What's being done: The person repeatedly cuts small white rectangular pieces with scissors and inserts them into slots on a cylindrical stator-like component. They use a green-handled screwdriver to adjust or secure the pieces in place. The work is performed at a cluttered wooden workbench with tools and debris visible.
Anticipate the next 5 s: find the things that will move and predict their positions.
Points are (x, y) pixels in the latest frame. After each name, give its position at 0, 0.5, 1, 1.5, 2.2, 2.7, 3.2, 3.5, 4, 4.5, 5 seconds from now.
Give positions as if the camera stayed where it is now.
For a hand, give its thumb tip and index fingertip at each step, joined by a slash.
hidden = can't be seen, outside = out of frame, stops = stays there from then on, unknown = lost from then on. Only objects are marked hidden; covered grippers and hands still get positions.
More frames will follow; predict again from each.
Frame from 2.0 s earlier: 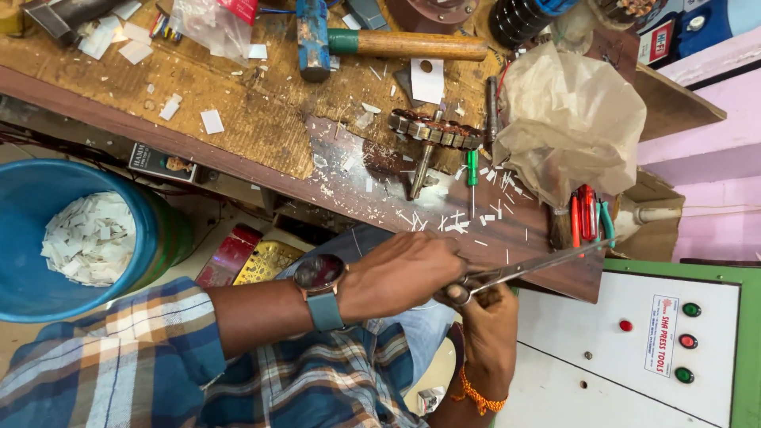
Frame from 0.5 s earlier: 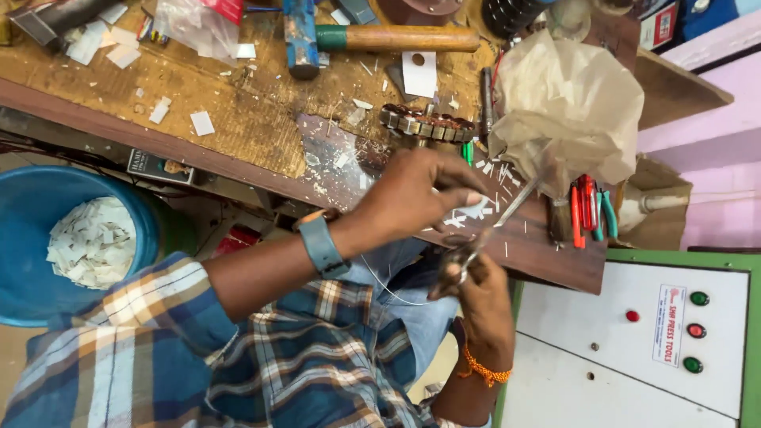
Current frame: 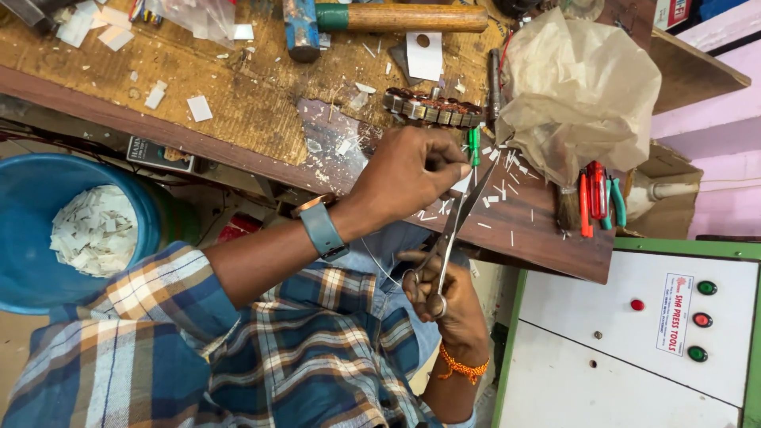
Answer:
steel scissors: (453, 228) (454, 228) (452, 221) (521, 234) (452, 260) (450, 263) (450, 262) (451, 261) (453, 256) (488, 244) (508, 237)
small white insulation paper piece: (463, 182) (460, 188) (454, 181) (468, 179) (466, 213) (461, 211) (460, 209) (464, 206) (462, 202) (456, 186) (454, 216)
left hand: (465, 168)/(461, 171) (460, 175)/(458, 177) (456, 166)/(451, 173) (454, 182)/(459, 177) (463, 205)/(464, 204) (460, 201)/(460, 201) (458, 198)/(459, 200) (460, 196)/(460, 198) (462, 192)/(460, 191) (455, 181)/(462, 181) (446, 216)/(460, 206)
right hand: (431, 290)/(404, 258) (439, 302)/(409, 267) (434, 292)/(409, 265) (482, 260)/(463, 251) (412, 323)/(411, 290) (415, 325)/(410, 296) (408, 319)/(411, 297) (418, 321)/(412, 294) (415, 319)/(413, 296) (448, 292)/(436, 279) (472, 282)/(462, 263)

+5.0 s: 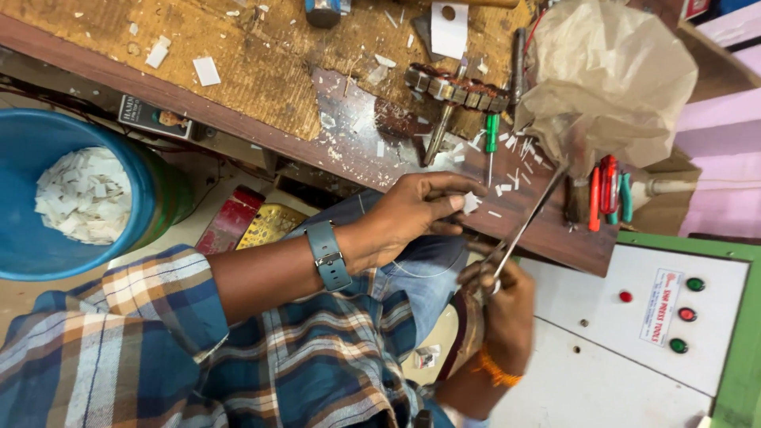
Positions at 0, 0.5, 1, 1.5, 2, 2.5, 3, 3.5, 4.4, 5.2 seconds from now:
steel scissors: (523, 228) (518, 165) (516, 178) stops
small white insulation paper piece: (470, 203) (476, 224) (488, 214) (472, 217) (475, 234) (468, 239) (478, 247) (497, 239) hidden hidden
left hand: (462, 203)/(476, 194) (469, 219)/(471, 219) (478, 208)/(483, 205) (464, 216)/(467, 208) (474, 232)/(470, 233) (468, 240)/(469, 238) (477, 247)/(475, 245) (496, 237)/(487, 241) (482, 182)/(500, 158) (459, 173)/(483, 148)
right hand: (482, 271)/(470, 250) (527, 195)/(535, 178) (555, 205)/(563, 192) (472, 223)/(481, 211) (471, 241)/(482, 241) (468, 241)/(482, 235) (479, 249)/(489, 241) (495, 239)/(506, 238) (495, 167)/(495, 154) (489, 166)/(497, 158)

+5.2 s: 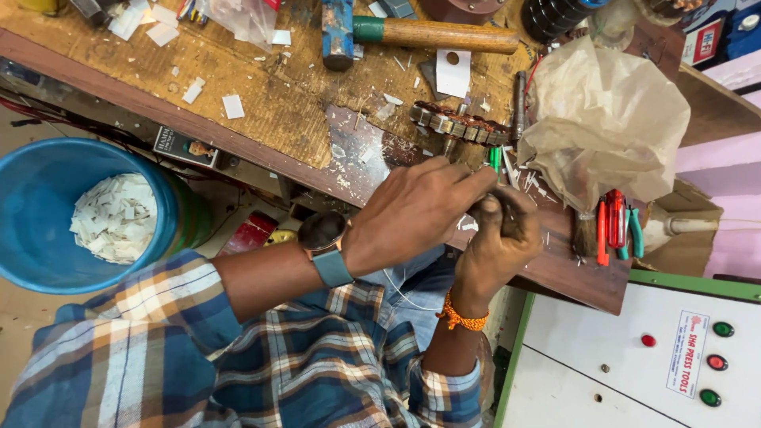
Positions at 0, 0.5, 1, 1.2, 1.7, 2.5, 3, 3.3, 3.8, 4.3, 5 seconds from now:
steel scissors: (511, 172) (511, 172) (511, 172) (511, 172) (511, 172) (511, 172) (511, 172) (516, 211) (529, 271) (472, 274) (468, 257)
small white insulation paper piece: hidden hidden hidden (488, 240) (498, 256) (500, 235) (487, 241) (479, 249) (485, 246) (479, 241) (472, 228)
left hand: (461, 200)/(483, 177) (456, 187)/(478, 183) (460, 217)/(477, 203) (480, 238)/(477, 233) (491, 257)/(488, 245) (504, 255)/(501, 226) (489, 236)/(492, 213) (477, 244)/(480, 241) (480, 241)/(482, 234) (487, 230)/(487, 228) (474, 218)/(471, 221)
right hand: (492, 195)/(500, 188) (477, 199)/(496, 194) (470, 224)/(484, 218) (479, 240)/(495, 241) (495, 256)/(512, 259) (510, 235)/(516, 230) (541, 244)/(545, 238) (524, 253)/(540, 241) (513, 301)/(533, 279) (438, 315)/(438, 301) (429, 318)/(430, 289)

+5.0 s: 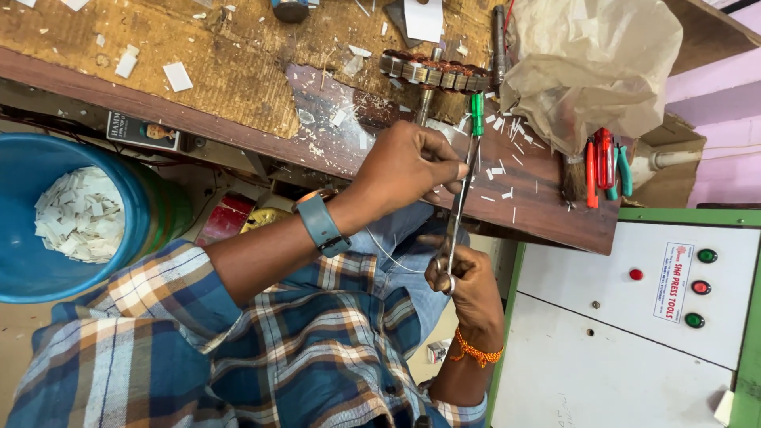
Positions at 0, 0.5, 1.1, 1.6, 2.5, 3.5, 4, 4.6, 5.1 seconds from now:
steel scissors: (460, 208) (527, 196) (522, 169) stops
small white insulation paper piece: (461, 180) (459, 165) (456, 192) (457, 206) (520, 197) (479, 100) stops
copper-wound stator with shaft: (434, 73) (434, 73) (434, 73) (434, 73) (449, 82) (463, 81) (468, 86) (468, 89) (463, 91)
left hand: (462, 169)/(459, 173) (449, 159)/(457, 152) (449, 187)/(450, 179) (449, 218)/(459, 196) (415, 92)/(480, 61) (459, 99)/(480, 69) (465, 105)/(485, 67) (456, 95)/(480, 66) (461, 90)/(482, 65)
right hand: (426, 276)/(423, 247) (508, 232)/(525, 205) (460, 199)/(464, 186) (463, 207)/(467, 201) (522, 205)/(527, 193) (489, 98)/(490, 102) (486, 111)/(491, 102) (482, 113)/(483, 102) (479, 106)/(478, 100)

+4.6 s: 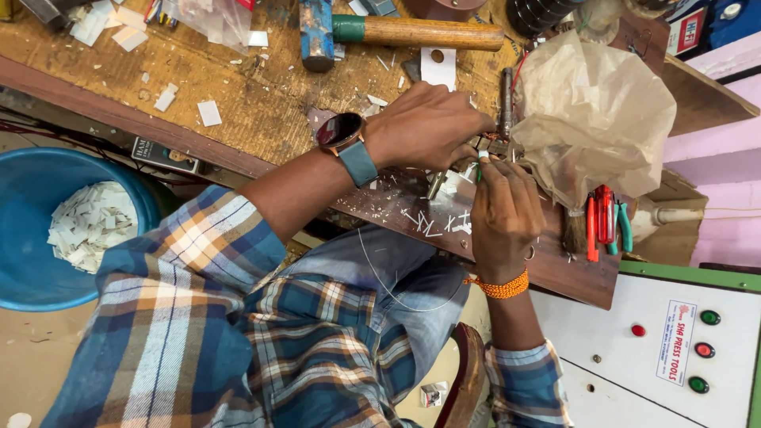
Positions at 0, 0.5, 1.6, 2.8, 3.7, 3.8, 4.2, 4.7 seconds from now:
small white insulation paper piece: (483, 155) (481, 153) (476, 154) (459, 148) hidden hidden hidden hidden
copper-wound stator with shaft: (473, 144) (468, 147) (469, 147) (451, 137) (471, 137) (472, 136) (473, 142) (451, 133)
left hand: (462, 149)/(486, 125) (466, 146)/(487, 125) (473, 155)/(492, 128) (452, 156)/(456, 109) (466, 155)/(463, 111) (466, 153)/(467, 108) (449, 144)/(480, 120) (441, 155)/(470, 108)
right hand: (485, 170)/(487, 160) (483, 162)/(482, 158) (483, 148)/(484, 138) (461, 150)/(483, 125) (479, 149)/(493, 134) (480, 148)/(494, 134) (483, 176)/(513, 150) (450, 173)/(462, 146)

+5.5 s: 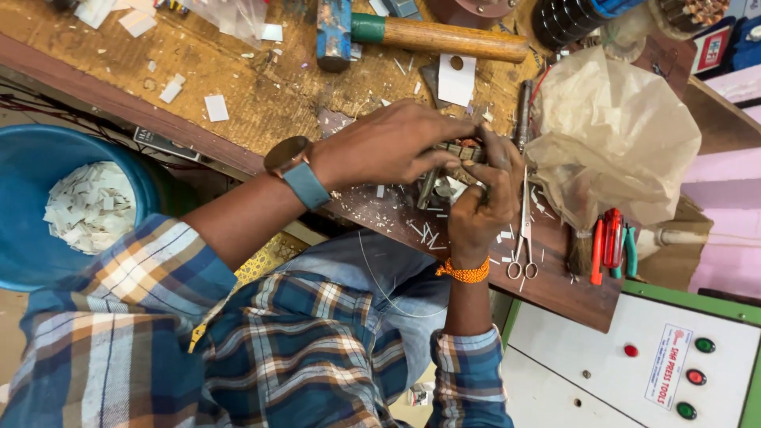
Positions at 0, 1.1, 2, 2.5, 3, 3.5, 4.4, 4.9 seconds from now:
copper-wound stator with shaft: (458, 151) (457, 141) (429, 131) stops
white rectangular paper piece: (216, 108) (216, 108) (442, 276) (425, 293) (420, 264) hidden hidden hidden
left hand: (456, 168)/(472, 128) (246, 34)/(248, 24) (429, 278)/(441, 268) (431, 296)/(425, 288) (421, 276)/(420, 268) (206, 20)/(201, 18) unknown
right hand: (482, 183)/(475, 169) (478, 204)/(505, 163) (486, 293)/(471, 264) (427, 299)/(431, 291) (425, 274)/(431, 275) (633, 380)/(602, 327) (595, 321)/(583, 322) (591, 340)/(578, 340)

